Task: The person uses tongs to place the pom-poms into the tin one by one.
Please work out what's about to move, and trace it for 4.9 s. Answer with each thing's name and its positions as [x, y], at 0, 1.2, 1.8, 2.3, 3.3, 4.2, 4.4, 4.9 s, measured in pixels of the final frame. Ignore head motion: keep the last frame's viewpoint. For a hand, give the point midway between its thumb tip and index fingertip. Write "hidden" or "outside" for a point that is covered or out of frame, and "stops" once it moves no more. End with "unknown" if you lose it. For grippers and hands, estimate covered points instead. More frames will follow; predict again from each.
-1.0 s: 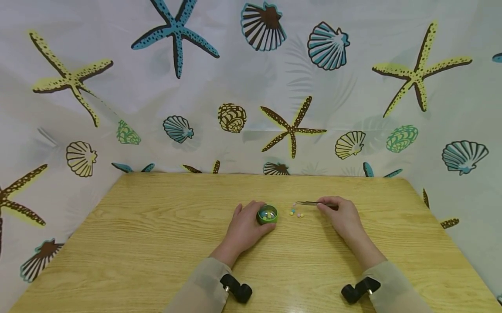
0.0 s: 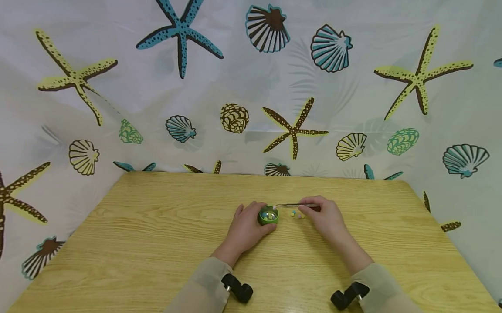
dark metal tweezers: [297, 204] [308, 201] [317, 205] [316, 207] [316, 209] [314, 205] [311, 204] [299, 205]
blue pom-pom: [294, 213] [294, 213] [294, 213] [294, 213] [294, 211] [293, 206] [290, 206] [277, 206]
right hand: [282, 200] [291, 197] [298, 200] [299, 203] [298, 204] [297, 200] [294, 199] [283, 200]

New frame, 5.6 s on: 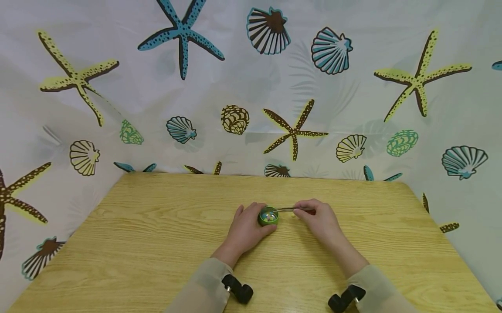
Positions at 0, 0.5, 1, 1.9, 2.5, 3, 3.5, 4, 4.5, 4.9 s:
dark metal tweezers: [293, 209] [298, 206] [314, 206] [327, 212] [326, 213] [326, 214] [326, 213] [327, 213] stops
right hand: [277, 203] [282, 201] [296, 201] [307, 206] [306, 208] [306, 209] [307, 207] stops

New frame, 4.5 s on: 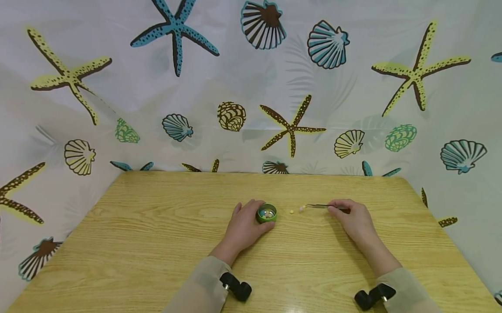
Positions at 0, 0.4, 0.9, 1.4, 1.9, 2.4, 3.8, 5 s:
dark metal tweezers: [327, 206] [327, 206] [327, 206] [325, 202] [308, 199] [294, 203] [313, 201] [326, 204]
yellow pom-pom: [304, 207] [305, 208] [305, 207] [302, 201] [284, 200] [271, 206] hidden hidden
right hand: [307, 202] [308, 201] [308, 201] [306, 197] [291, 195] [278, 198] [294, 196] [307, 200]

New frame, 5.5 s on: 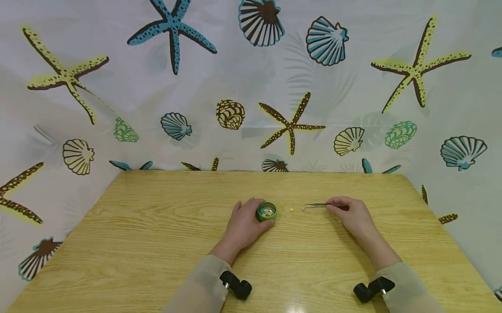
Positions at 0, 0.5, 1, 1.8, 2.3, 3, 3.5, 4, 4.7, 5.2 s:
dark metal tweezers: [325, 204] [325, 205] [325, 205] [325, 204] [321, 199] [304, 197] [293, 200] [292, 201] [302, 199] [311, 199]
pink pom-pom: [303, 210] [303, 210] [303, 210] [302, 206] [298, 200] [281, 200] [270, 204] [268, 210] hidden hidden
right hand: [306, 200] [306, 200] [305, 201] [306, 198] [302, 194] [287, 192] [278, 195] [276, 196] [286, 194] [293, 195]

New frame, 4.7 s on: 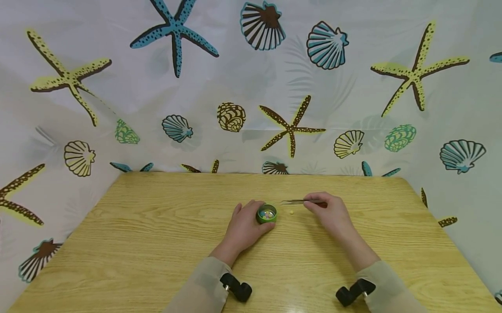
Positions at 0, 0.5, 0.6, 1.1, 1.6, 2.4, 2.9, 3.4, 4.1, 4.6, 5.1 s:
dark metal tweezers: [303, 201] [311, 202] [312, 202] [313, 205] [314, 206] [312, 206] [312, 205] [310, 205] [309, 205] [307, 201] [302, 199]
yellow pom-pom: [291, 212] [291, 212] [291, 212] [291, 212] [291, 212] [290, 211] [289, 210] [288, 209] [287, 208] [285, 203] [280, 201]
right hand: [286, 196] [293, 197] [294, 197] [295, 200] [295, 201] [295, 202] [295, 201] [292, 200] [291, 200] [291, 197] [286, 195]

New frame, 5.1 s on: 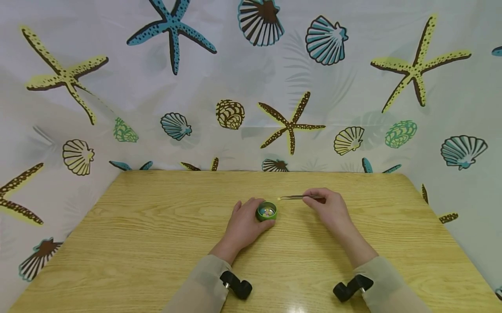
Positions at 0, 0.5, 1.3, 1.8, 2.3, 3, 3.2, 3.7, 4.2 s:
dark metal tweezers: [302, 197] [294, 200] [292, 202] [297, 199] [310, 197] [335, 196] [342, 196] stops
yellow pom-pom: [279, 198] [271, 204] [269, 211] hidden hidden hidden hidden hidden hidden
right hand: [286, 192] [279, 195] [277, 197] [281, 195] [292, 193] [315, 191] [320, 192] stops

